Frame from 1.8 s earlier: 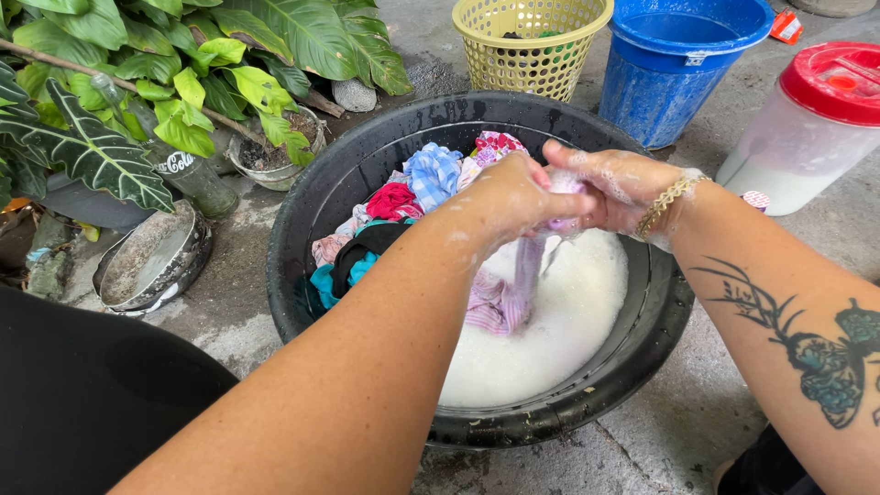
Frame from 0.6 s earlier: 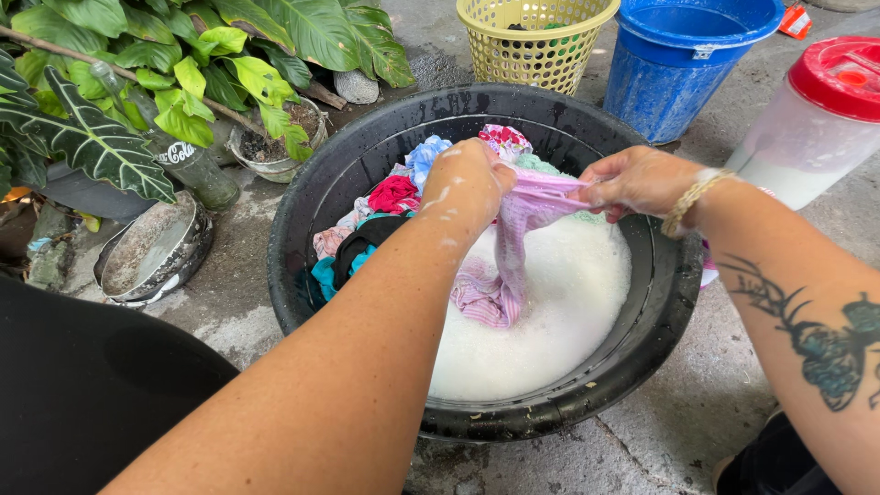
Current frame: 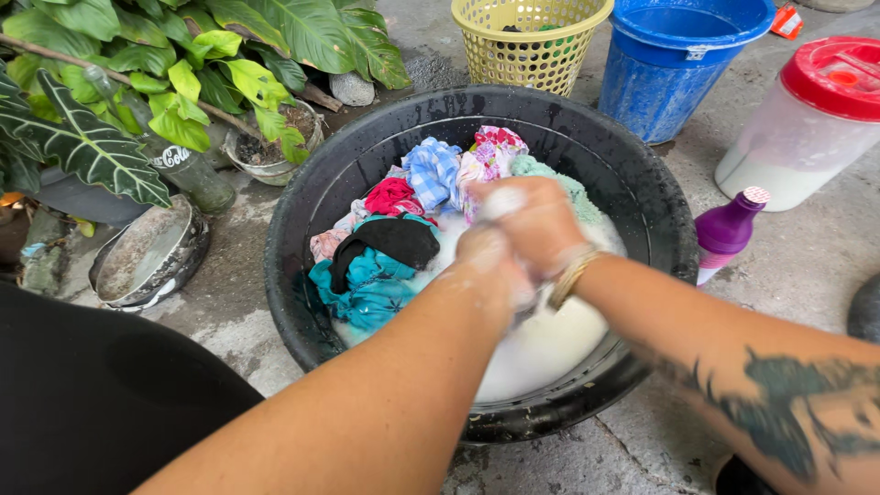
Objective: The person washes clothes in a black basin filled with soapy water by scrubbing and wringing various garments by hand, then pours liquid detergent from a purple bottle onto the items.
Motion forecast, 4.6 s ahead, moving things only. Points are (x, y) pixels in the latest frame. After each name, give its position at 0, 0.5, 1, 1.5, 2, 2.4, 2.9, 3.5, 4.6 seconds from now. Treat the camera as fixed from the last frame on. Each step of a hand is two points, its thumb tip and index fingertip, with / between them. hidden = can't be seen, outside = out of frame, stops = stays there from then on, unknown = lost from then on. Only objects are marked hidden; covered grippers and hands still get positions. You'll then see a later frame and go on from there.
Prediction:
pink striped garment: (524, 292) (530, 247) (508, 237) (514, 234) (507, 227) (482, 328) (495, 306) (510, 207) (522, 258)
left hand: (509, 188)/(536, 185) (495, 189)/(532, 188) (453, 173)/(502, 185) (482, 133)/(473, 177) (491, 164)/(481, 169) (491, 173)/(519, 185) (490, 162)/(528, 181) (477, 100)/(486, 96) (501, 168)/(519, 172)
right hand: (470, 199)/(475, 212) (500, 180)/(496, 186) (543, 152)/(539, 177) (511, 158)/(513, 171) (547, 148)/(555, 167) (443, 191)/(467, 218) (478, 173)/(497, 202) (532, 211)/(513, 218) (544, 179)/(551, 204)

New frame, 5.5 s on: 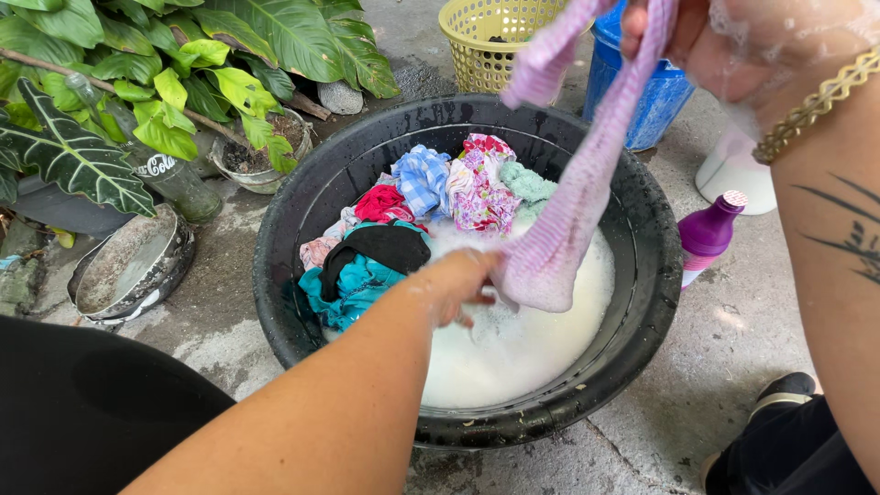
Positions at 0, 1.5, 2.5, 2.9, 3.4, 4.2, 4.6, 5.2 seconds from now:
pink striped garment: (577, 199) (532, 225) (493, 250) (500, 244) (504, 248) (526, 224) (523, 237) (517, 258)
left hand: (503, 256)/(503, 270) (543, 269)/(496, 206) (480, 189)/(484, 204) (501, 183)/(491, 215) (506, 219)/(483, 198) (516, 180)/(505, 185) (473, 176)/(497, 179) (495, 184)/(518, 198)
right hand: outside (551, 180)/(518, 195) (512, 191)/(504, 207) (517, 203)/(504, 204) (508, 198)/(494, 176) (534, 161)/(528, 178) (423, 229)/(455, 236) (487, 175)/(491, 205)

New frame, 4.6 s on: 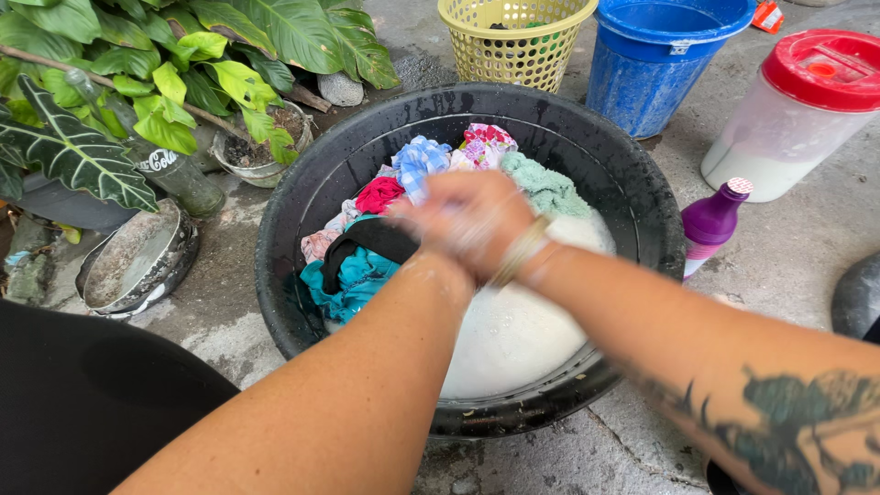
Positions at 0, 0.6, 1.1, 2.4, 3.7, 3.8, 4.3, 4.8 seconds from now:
pink striped garment: (524, 231) (518, 252) (540, 227) hidden (500, 186) (526, 182) (528, 280) (518, 247)
left hand: (472, 170)/(497, 172) (496, 177)/(518, 191) (507, 150)/(541, 194) (485, 163)/(514, 179) (423, 93)/(441, 85) (419, 134)/(450, 129) (519, 196)/(549, 212) (494, 163)/(534, 180)
right hand: (423, 223)/(455, 230) (486, 168)/(490, 199) (547, 136)/(548, 176) (435, 173)/(451, 197) (550, 188)/(526, 192) (585, 119)/(560, 129) (506, 190)/(509, 208) (533, 196)/(527, 200)

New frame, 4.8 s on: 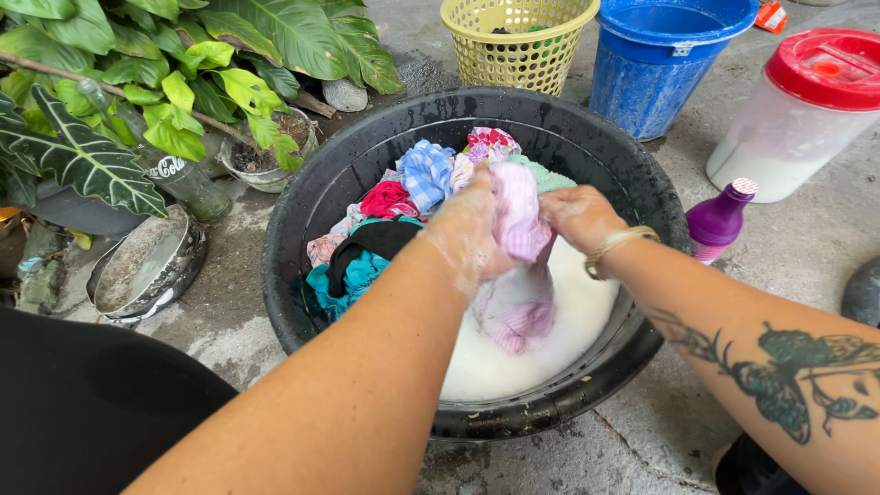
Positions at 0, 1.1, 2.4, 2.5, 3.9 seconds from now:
pink striped garment: (521, 247) (516, 303) (512, 303) (518, 294) (507, 298)
left hand: (498, 162)/(538, 179) (494, 169)/(528, 183) (502, 164)/(530, 180) (499, 163)/(529, 179) (523, 272)/(505, 260)
right hand: (536, 196)/(530, 200) (468, 171)/(480, 196) (494, 157)/(492, 175) (497, 155)/(508, 183) (459, 197)/(465, 221)

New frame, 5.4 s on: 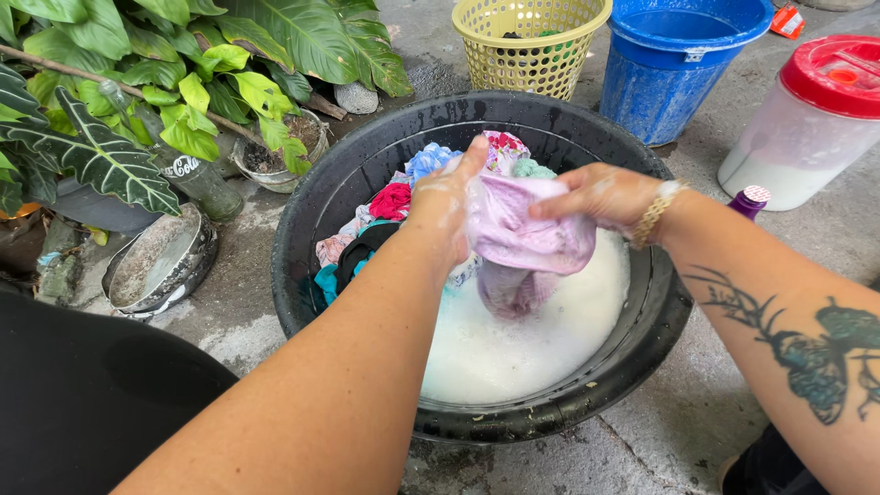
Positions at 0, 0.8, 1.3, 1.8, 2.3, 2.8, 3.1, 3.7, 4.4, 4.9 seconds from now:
pink striped garment: (525, 237) (491, 207) (527, 254) (509, 203) (522, 300) (528, 237) (540, 264) (502, 207) (511, 308) (527, 278)
left hand: (478, 138)/(484, 156) (500, 226)/(509, 209) (557, 238)/(523, 208) (463, 95)/(449, 110) (531, 175)/(544, 184) (518, 155)/(538, 175) (564, 205)/(535, 192) (415, 108)/(420, 117) (532, 157)/(543, 177) (563, 208)/(531, 189)
right hand: (532, 214)/(526, 212) (466, 206)/(471, 222) (538, 204)/(534, 203) (573, 202)/(554, 198) (484, 149)/(493, 186) (547, 159)/(561, 174) (541, 165)/(536, 188) (571, 153)/(549, 157) (460, 175)/(472, 194) (537, 170)/(543, 191)

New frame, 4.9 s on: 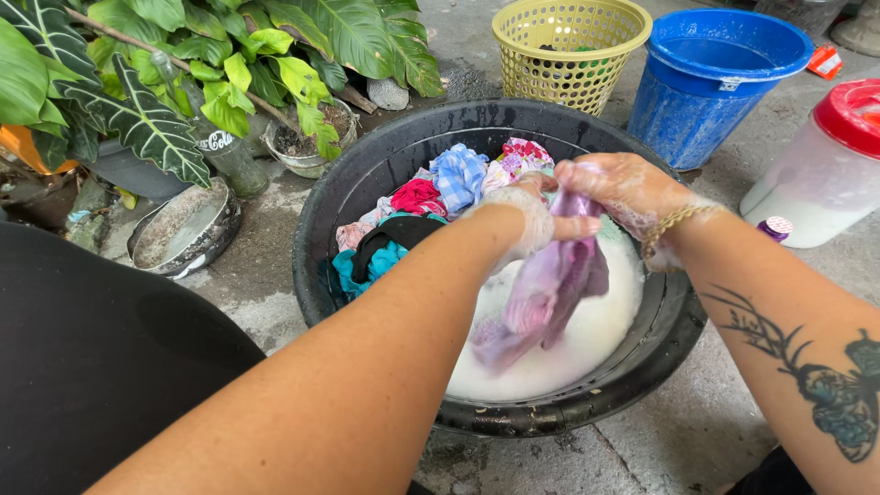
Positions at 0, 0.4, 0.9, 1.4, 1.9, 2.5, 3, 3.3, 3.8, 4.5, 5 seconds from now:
pink striped garment: (547, 282) (560, 225) (534, 217) (527, 295) (552, 247) (540, 203) (538, 261) (525, 250) (552, 225) (551, 275) (484, 248)
left hand: (590, 216)/(558, 196) (588, 121)/(563, 130) (540, 130)/(565, 154) (533, 167)/(546, 199) (547, 193)/(531, 206) (500, 131)/(550, 156) (533, 200)/(542, 225) (506, 180)/(527, 188) (520, 240)/(518, 230) (556, 229)/(562, 229) (501, 199)/(551, 222)
right hand: (567, 176)/(570, 198) (578, 193)/(559, 170) (522, 102)/(528, 125) (508, 156)/(515, 183) (566, 173)/(559, 176) (553, 141)/(531, 138) (504, 187)/(510, 194) (540, 214)/(562, 226) (577, 227)/(591, 211) (554, 323)/(551, 326) (481, 189)/(484, 212)

